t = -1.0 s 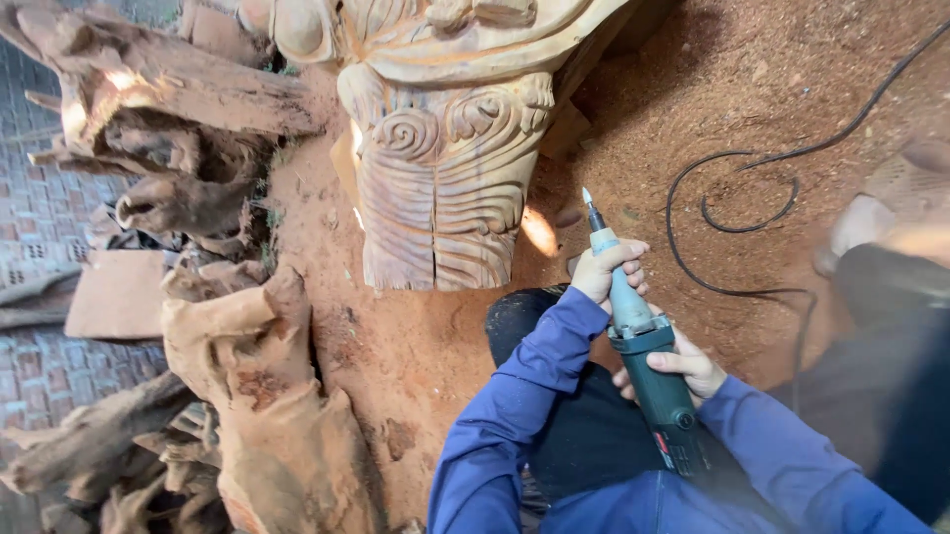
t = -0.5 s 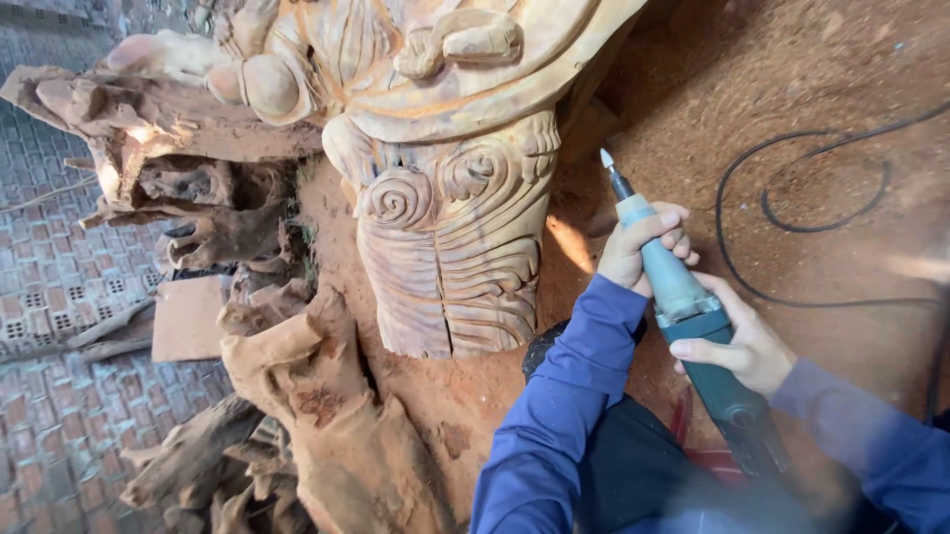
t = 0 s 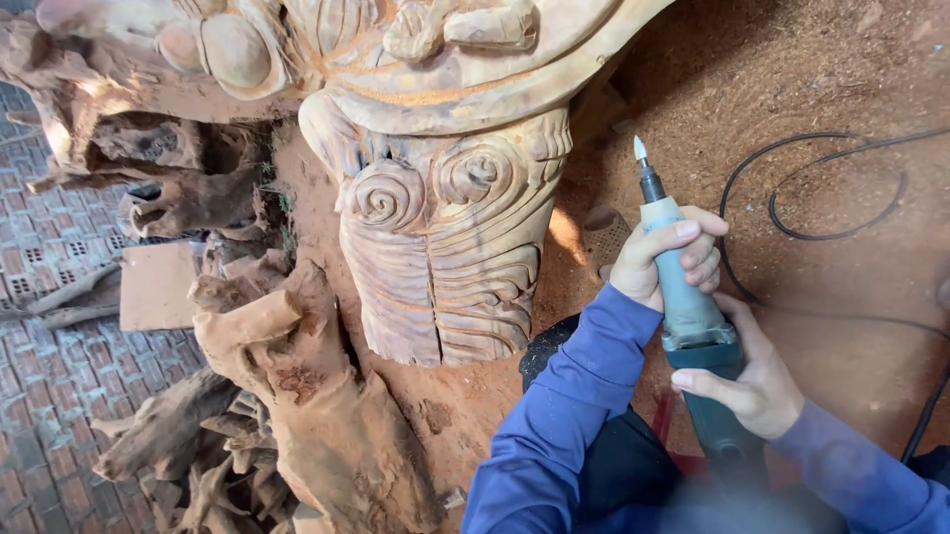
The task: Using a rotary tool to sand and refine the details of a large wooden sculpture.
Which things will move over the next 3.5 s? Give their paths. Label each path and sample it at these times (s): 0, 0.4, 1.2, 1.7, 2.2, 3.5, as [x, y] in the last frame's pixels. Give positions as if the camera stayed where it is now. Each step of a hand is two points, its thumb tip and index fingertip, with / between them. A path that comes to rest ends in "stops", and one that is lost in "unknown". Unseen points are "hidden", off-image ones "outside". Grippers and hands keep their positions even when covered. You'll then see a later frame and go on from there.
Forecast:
teal electric rotary grinder: [696, 334] [698, 326] [663, 317] [663, 307] [653, 311] [639, 358]
left hand: [696, 230]/[722, 228] [711, 226]/[727, 219] [638, 231]/[650, 224] [643, 221]/[654, 215] [644, 222]/[656, 216] [629, 270]/[635, 258]
right hand: [679, 377]/[700, 301] [684, 369]/[710, 290] [677, 355]/[680, 286] [679, 345]/[683, 274] [657, 351]/[664, 281] [652, 421]/[642, 349]

